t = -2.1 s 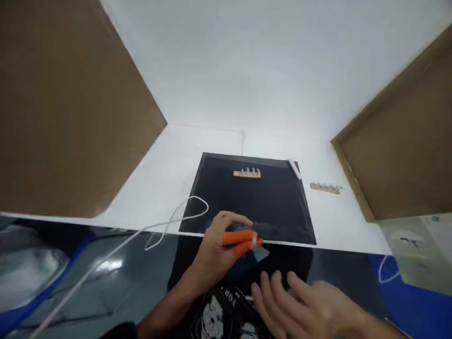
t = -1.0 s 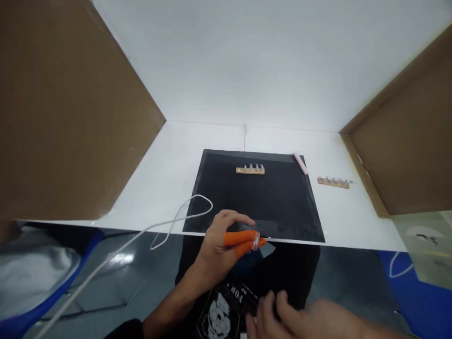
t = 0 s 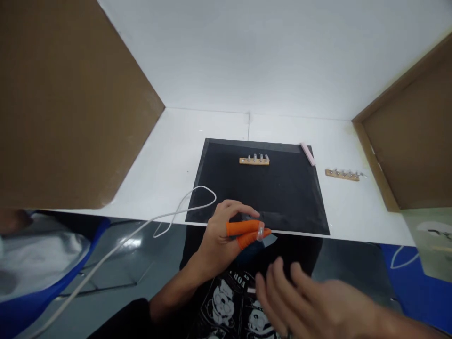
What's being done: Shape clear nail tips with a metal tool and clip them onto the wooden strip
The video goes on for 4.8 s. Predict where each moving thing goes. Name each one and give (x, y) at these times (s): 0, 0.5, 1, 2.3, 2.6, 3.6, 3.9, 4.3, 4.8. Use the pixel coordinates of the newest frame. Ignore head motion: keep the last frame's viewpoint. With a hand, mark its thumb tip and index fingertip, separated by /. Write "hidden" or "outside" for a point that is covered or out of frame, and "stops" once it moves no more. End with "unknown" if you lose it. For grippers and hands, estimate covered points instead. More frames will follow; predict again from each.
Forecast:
small flat metal filing tool: (252, 291) (255, 279) (260, 269) (275, 240) (251, 289) (273, 244) (249, 312) (285, 232) (277, 230)
right hand: (295, 298)/(268, 269) (295, 300)/(271, 268) (292, 297)/(274, 265) (287, 289)/(266, 265) (260, 313)/(254, 291) (299, 265)/(287, 237) (305, 267)/(301, 235) (276, 273)/(270, 253) unknown

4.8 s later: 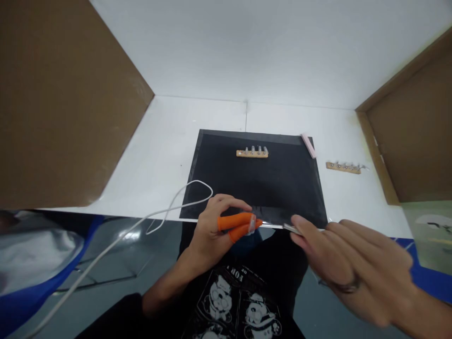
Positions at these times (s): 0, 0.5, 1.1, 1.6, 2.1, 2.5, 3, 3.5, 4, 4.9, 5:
small flat metal filing tool: (275, 231) (268, 230) (249, 269) (252, 267) (253, 261) (280, 222) (278, 222) (286, 223) (295, 226) (259, 270) (281, 225)
left hand: (253, 224)/(250, 215) (251, 221)/(247, 213) (256, 222)/(253, 213) (257, 226)/(254, 215) (256, 226)/(254, 214) (257, 225)/(253, 214) (257, 223)/(254, 213) (259, 229)/(256, 216) (259, 231)/(256, 218) (258, 226)/(255, 214) (258, 226)/(255, 213)

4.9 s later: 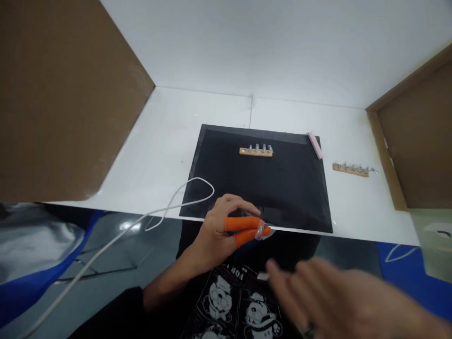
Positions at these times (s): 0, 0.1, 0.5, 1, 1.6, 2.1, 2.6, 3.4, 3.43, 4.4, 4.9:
clear nail tip on small stand: (260, 230) (260, 226) (261, 225) (264, 219) (261, 221) (259, 222) (260, 222) (260, 217) (258, 219) (259, 219) (262, 218)
small flat metal filing tool: (263, 277) (289, 230) (272, 252) (285, 222) hidden hidden (255, 268) (282, 221) (262, 244) (261, 247) (257, 262)
left hand: (262, 228)/(260, 215) (263, 228)/(260, 214) (263, 225)/(260, 212) (265, 221)/(263, 210) (264, 220)/(261, 209) (262, 220)/(259, 208) (262, 220)/(259, 209) (261, 219)/(258, 209) (261, 219)/(258, 209) (262, 219)/(260, 208) (264, 217)/(262, 206)
right hand: (303, 296)/(275, 263) (298, 291)/(276, 254) (295, 289)/(271, 254) (292, 277)/(272, 245) (288, 281)/(268, 256) (263, 303)/(254, 272) (285, 280)/(266, 255) (291, 274)/(268, 247) (291, 277)/(267, 251) (281, 272)/(267, 242) (287, 276)/(270, 247)

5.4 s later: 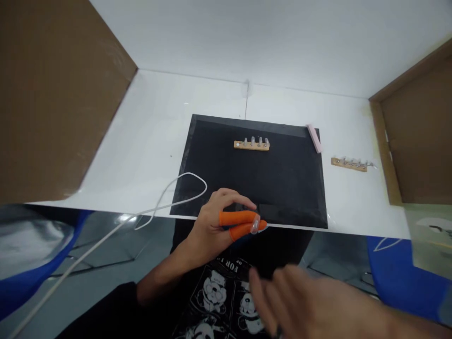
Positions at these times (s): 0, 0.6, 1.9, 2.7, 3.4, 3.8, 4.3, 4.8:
clear nail tip on small stand: (256, 224) (258, 222) (254, 223) (255, 216) (254, 205) (240, 144) (239, 140) (242, 137)
small flat metal filing tool: (245, 285) (278, 229) hidden (268, 227) (249, 257) (249, 238) (240, 236) (244, 211)
left hand: (258, 222)/(256, 210) (260, 223)/(257, 212) (257, 222)/(253, 210) (257, 219)/(254, 206) (256, 205)/(253, 194) (239, 147)/(236, 141) (241, 147)/(239, 141) (246, 146)/(246, 139)
right hand: (283, 291)/(260, 263) (286, 286)/(267, 252) unknown

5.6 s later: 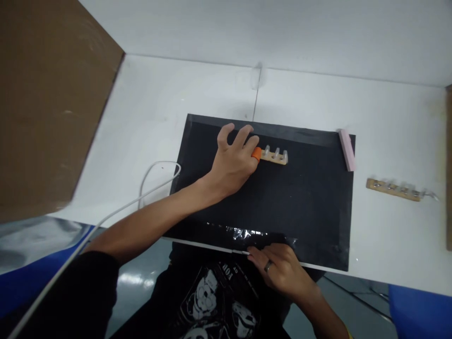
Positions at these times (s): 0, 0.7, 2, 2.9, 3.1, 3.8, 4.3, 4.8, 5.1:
clear nail tip on small stand: (246, 150) (246, 150) (246, 150) (246, 150) (246, 150) (246, 150) (246, 150) (247, 143) (246, 134)
clear nail tip on small stand: (250, 179) (250, 199) (249, 203) (257, 202) (277, 194) (240, 123) (240, 129) stops
wooden nail tip holder strip: (268, 156) (268, 156) (268, 156) (268, 156) (268, 156) (268, 156) (265, 155) (263, 152) (263, 142)
small flat metal filing tool: (246, 252) (248, 254) hidden (287, 207) (289, 199) (295, 171) (300, 150) (301, 153) (302, 147)
left hand: (255, 151)/(257, 165) (248, 199)/(249, 197) (245, 203)/(247, 202) (254, 205)/(254, 200) (274, 196)/(273, 191) (241, 124)/(243, 127) (244, 133)/(243, 133) (243, 132)/(240, 131) (242, 131)/(238, 129)
right hand: (253, 258)/(249, 252) (252, 260)/(249, 253) (284, 222)/(288, 208) (287, 209)/(290, 206) (299, 183)/(294, 180) (310, 141)/(301, 146) (303, 147)/(298, 152) (304, 151)/(296, 156) (305, 145)/(293, 147)

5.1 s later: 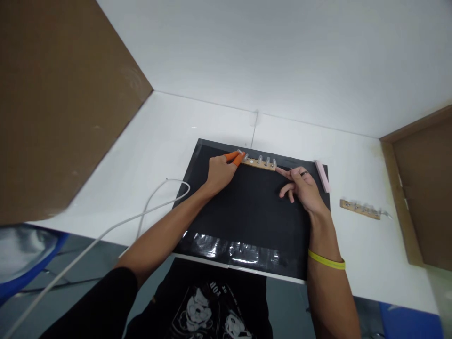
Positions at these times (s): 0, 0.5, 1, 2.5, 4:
clear nail tip on small stand: (240, 152) (238, 150) (230, 143) (231, 248) (247, 295)
small flat metal filing tool: (290, 170) (296, 169) (286, 175) (276, 239) outside
left hand: (244, 155)/(239, 153) (241, 153)/(239, 156) (232, 145)/(233, 153) (233, 252)/(234, 252) (248, 291)/(250, 284)
right hand: (291, 169)/(282, 170) (289, 172)/(290, 169) (284, 185)/(290, 181) (271, 251)/(272, 242) outside

